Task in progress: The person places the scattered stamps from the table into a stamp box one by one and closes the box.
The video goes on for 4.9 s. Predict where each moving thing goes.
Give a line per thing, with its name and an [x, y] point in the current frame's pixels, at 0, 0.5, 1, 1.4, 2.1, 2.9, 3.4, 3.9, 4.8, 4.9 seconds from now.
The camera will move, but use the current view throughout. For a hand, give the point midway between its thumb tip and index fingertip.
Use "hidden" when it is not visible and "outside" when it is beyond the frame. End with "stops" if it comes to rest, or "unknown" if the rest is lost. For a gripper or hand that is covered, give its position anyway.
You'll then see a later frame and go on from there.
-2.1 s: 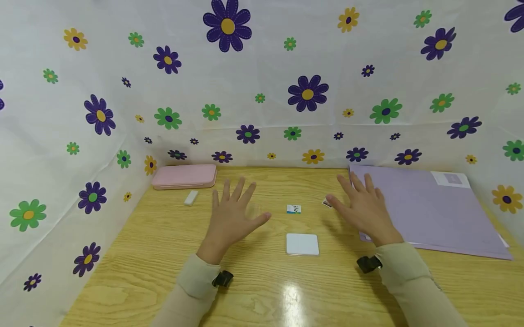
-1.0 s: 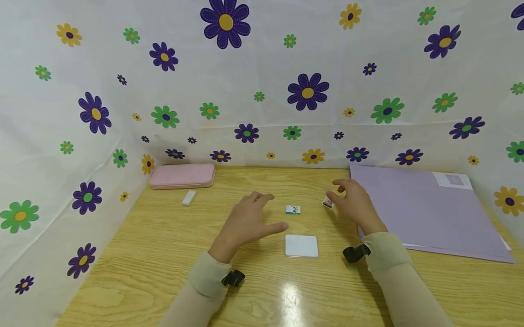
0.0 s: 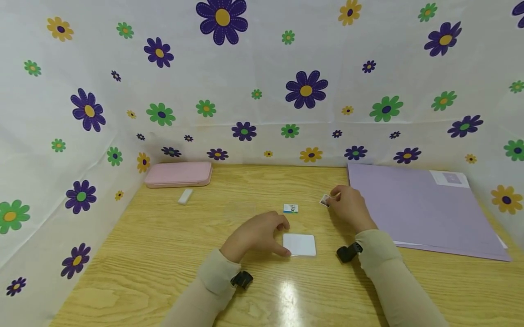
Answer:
brown picture stamp: [325, 200] [326, 201] [325, 206] [323, 205] [312, 206] [293, 231] [289, 240] stops
right hand: [329, 196] [329, 199] [331, 200] [328, 198] [316, 200] [298, 223] [292, 232] [292, 233] [293, 231] [293, 227]

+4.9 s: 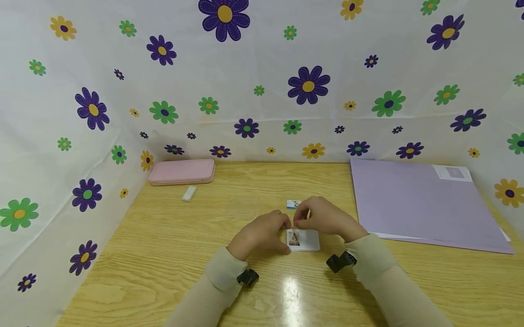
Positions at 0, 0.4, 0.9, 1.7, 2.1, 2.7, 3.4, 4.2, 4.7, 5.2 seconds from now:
white stamp with blue-green stripe: [293, 204] [293, 204] [293, 204] [293, 205] [294, 204] [298, 204] [302, 210] [309, 227] [310, 236] [309, 237]
right hand: [296, 223] [297, 209] [299, 199] [298, 203] [298, 201] [301, 200] [304, 205] [311, 221] [311, 229] [309, 232]

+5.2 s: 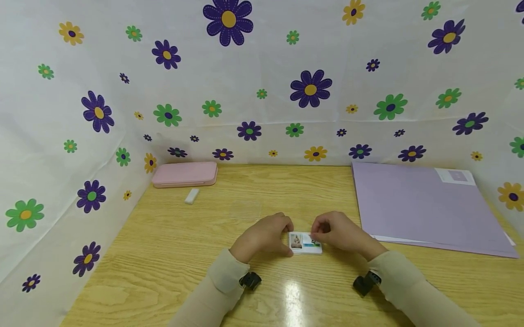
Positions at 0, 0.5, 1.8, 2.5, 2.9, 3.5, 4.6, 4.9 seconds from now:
left hand: [293, 241] [293, 240] [293, 241] [292, 227] [279, 219] [257, 213] [240, 206] [240, 208]
right hand: [312, 235] [312, 235] [311, 236] [309, 224] [297, 216] [280, 211] [259, 208] [258, 209]

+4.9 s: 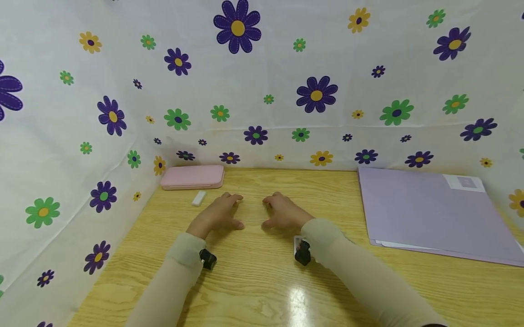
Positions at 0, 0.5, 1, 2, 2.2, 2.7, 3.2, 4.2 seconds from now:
clear plastic box lid: [252, 213] [251, 213] [250, 214] [253, 219] [256, 220] [267, 221] [285, 226] [313, 237]
left hand: [246, 210] [246, 212] [245, 213] [247, 217] [250, 217] [260, 218] [273, 223] [299, 233]
right hand: [264, 212] [264, 213] [263, 216] [265, 218] [268, 219] [278, 218] [293, 222] [322, 234]

